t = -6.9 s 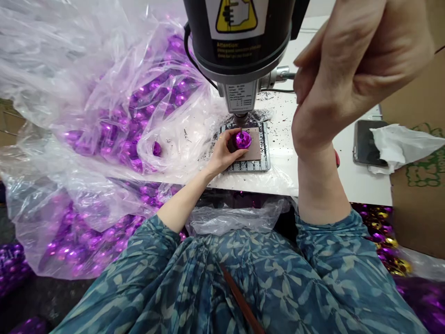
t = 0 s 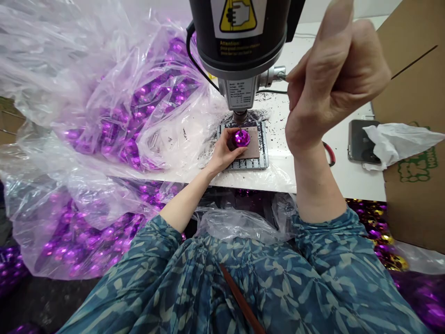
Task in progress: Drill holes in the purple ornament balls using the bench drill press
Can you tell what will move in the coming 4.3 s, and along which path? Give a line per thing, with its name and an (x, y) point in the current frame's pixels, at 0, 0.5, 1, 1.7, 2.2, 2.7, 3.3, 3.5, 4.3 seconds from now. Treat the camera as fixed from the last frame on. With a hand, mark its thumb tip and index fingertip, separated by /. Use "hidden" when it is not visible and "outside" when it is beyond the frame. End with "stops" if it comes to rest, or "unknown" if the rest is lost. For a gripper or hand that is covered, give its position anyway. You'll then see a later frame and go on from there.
purple ornament ball: (242, 138) (242, 139) (242, 139) (245, 209) hidden hidden hidden hidden hidden
purple ornament ball: hidden hidden hidden hidden hidden hidden (205, 132) (222, 136) (239, 137)
drill press feed lever: (287, 77) (284, 85) (282, 93) hidden hidden (286, 53) (283, 55) (288, 63) hidden
left hand: (249, 149)/(239, 130) (249, 148)/(239, 131) (249, 148)/(239, 132) (245, 211)/(252, 195) (171, 138)/(177, 133) (163, 124)/(158, 114) (201, 115)/(210, 123) (223, 129)/(221, 129) (244, 141)/(237, 129)
right hand: (323, 34)/(294, 9) (312, 82)/(287, 110) (296, 100)/(279, 115) unknown

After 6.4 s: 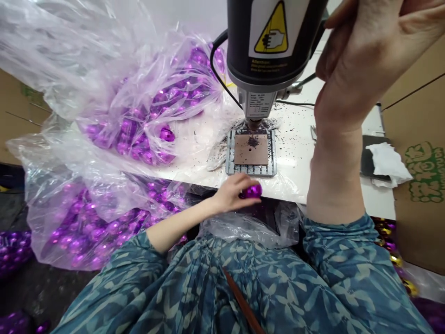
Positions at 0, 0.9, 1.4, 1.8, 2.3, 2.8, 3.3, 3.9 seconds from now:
purple ornament ball: hidden hidden (236, 141) (243, 140) (251, 144) stops
drill press feed lever: (308, 79) (310, 77) (313, 81) (316, 84) (316, 85) (308, 92) (302, 99) (309, 84)

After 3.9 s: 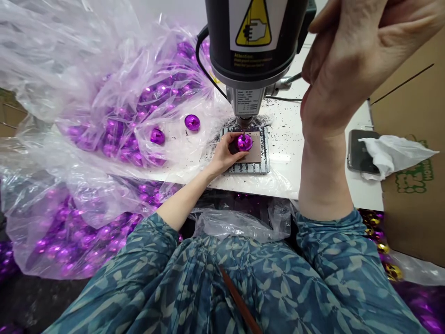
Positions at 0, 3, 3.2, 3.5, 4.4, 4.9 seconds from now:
purple ornament ball: (245, 143) (229, 163) (229, 164) (228, 162) (241, 142) (243, 142)
left hand: (248, 153)/(241, 135) (236, 173)/(221, 162) (236, 172)/(223, 161) (235, 170)/(226, 157) (246, 150)/(236, 135) (247, 152)/(239, 135)

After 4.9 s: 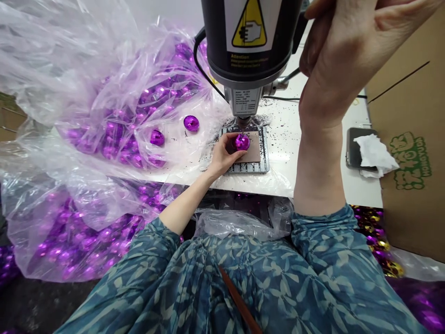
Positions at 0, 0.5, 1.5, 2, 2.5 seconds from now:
purple ornament ball: (242, 142) (243, 142) (243, 141) (248, 181) hidden
drill press feed lever: (292, 74) (290, 83) (289, 92) (292, 80) (294, 70)
left hand: (246, 152)/(238, 136) (250, 152)/(240, 135) (249, 152)/(240, 135) (247, 193)/(253, 185) (217, 149)/(217, 146)

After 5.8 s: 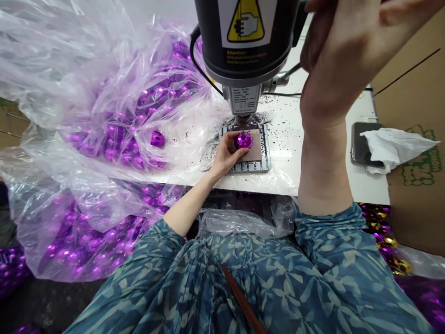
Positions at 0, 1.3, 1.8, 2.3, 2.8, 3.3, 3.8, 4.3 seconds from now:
purple ornament ball: (244, 140) (244, 141) (246, 211) hidden hidden hidden hidden hidden
purple ornament ball: (158, 139) (158, 139) (158, 139) (185, 138) (218, 136) (228, 139) (242, 139) (244, 141)
drill press feed lever: (293, 70) (289, 80) (290, 72) (290, 64) (292, 66) (293, 68) stops
left hand: (250, 148)/(241, 133) (249, 149)/(241, 133) (242, 198)/(244, 181) (173, 131)/(164, 132) (207, 128)/(218, 130) (231, 145)/(224, 131) (244, 149)/(238, 132) (250, 151)/(242, 133)

